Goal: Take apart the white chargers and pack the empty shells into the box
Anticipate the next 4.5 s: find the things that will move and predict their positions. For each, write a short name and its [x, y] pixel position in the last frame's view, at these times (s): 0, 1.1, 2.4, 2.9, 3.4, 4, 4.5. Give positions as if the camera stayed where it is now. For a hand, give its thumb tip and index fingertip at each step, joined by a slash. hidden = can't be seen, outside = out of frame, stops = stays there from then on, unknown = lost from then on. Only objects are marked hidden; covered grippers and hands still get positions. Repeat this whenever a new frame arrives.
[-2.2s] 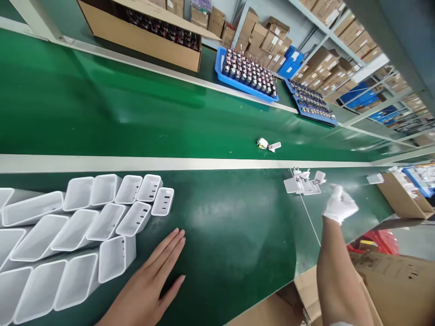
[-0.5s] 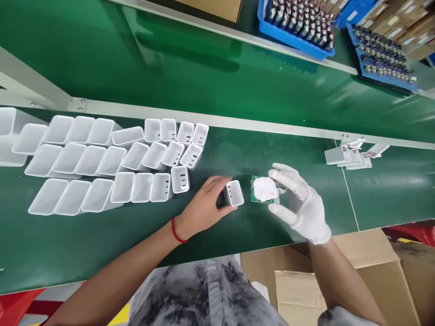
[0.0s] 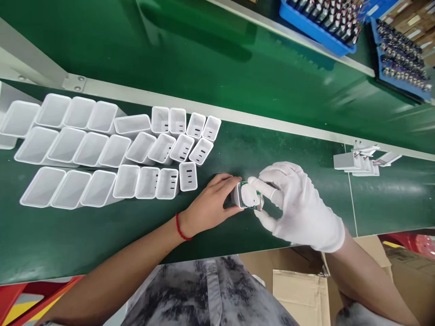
charger circuit board with white plug cap: [250, 194] [247, 195] [248, 197] [254, 186] [253, 186] [255, 173] [265, 180]
white charger shell: [239, 195] [239, 197] [240, 200] [242, 198] [243, 197] [246, 186] [262, 185]
left hand: [241, 206]/[247, 180] [239, 206]/[245, 181] [238, 205]/[245, 182] [238, 206]/[245, 180] [239, 204]/[247, 181] [237, 205]/[244, 175] [230, 196]/[238, 176]
right hand: [262, 204]/[251, 187] [255, 201]/[250, 190] [252, 198]/[243, 185] [247, 195]/[243, 186] [253, 196]/[244, 184] [248, 196]/[250, 184] [269, 194]/[272, 180]

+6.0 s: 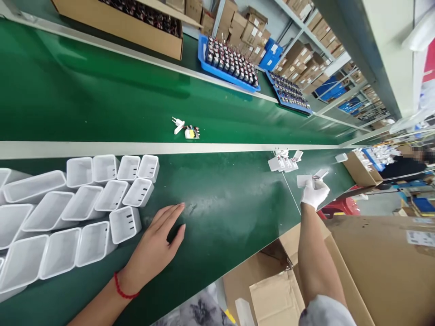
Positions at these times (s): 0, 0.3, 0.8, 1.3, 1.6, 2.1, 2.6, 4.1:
charger circuit board with white plug cap: [317, 177] [312, 171] [301, 161] stops
white charger shell: [304, 181] [301, 178] [295, 171] stops
charger circuit board with white plug cap: [190, 132] [190, 132] [190, 132] [202, 128] [208, 193] [232, 224] [205, 220] [206, 215]
white charger shell: [148, 168] [148, 168] [148, 168] [147, 164] [171, 184] [209, 215] [199, 218] [199, 220]
left hand: [182, 224]/[188, 206] [180, 222]/[189, 203] [184, 224]/[191, 204] [150, 180]/[152, 176] [191, 199]/[194, 192] [200, 233]/[212, 210] [206, 228]/[203, 206] [202, 229]/[202, 207]

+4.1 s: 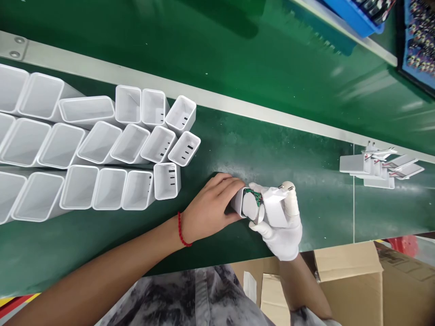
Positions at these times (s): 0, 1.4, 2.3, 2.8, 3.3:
charger circuit board with white plug cap: [255, 204] [252, 195] [249, 192] [250, 190] [262, 186]
white charger shell: [239, 201] [241, 202] [246, 196] [255, 188] [259, 185]
left hand: [240, 211]/[247, 190] [242, 209]/[249, 189] [238, 204]/[247, 188] [232, 197]/[243, 179] [232, 198]/[242, 181]
right hand: [249, 224]/[279, 186] [248, 201]/[250, 183] [242, 201]/[246, 196] [260, 198]/[263, 190] [263, 196]/[277, 187]

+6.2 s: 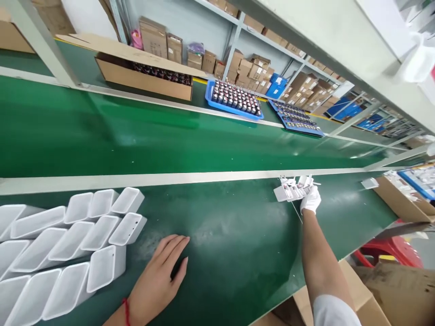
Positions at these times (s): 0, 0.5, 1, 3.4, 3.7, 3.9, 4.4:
bunch of empty white shells: hidden hidden hidden hidden [334, 317] outside [186, 268]
left hand: [185, 255]/[194, 239] [189, 282]/[194, 255] [141, 312]/[150, 281] outside outside outside outside

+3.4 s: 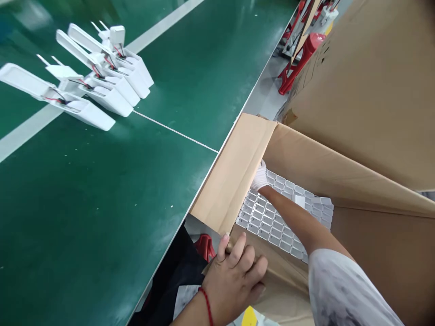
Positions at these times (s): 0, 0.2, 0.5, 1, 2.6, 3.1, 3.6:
bunch of empty white shells: hidden [268, 175] [293, 210] outside hidden hidden hidden
left hand: [265, 280]/[262, 258] [267, 284]/[263, 256] [267, 310]/[268, 265] unknown

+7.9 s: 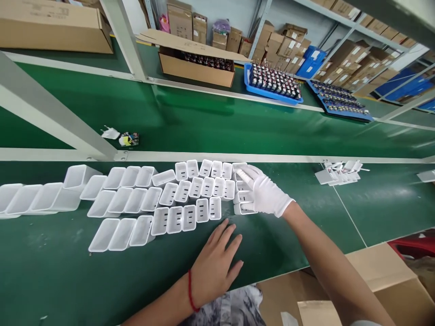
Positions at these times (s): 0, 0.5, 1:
bunch of empty white shells: [244, 188] [252, 189] [248, 169]
left hand: [239, 260]/[242, 237] [236, 214]/[244, 199] [237, 192]/[232, 169]
right hand: [241, 205]/[235, 170] [248, 201]/[244, 170] [237, 164]/[256, 167]

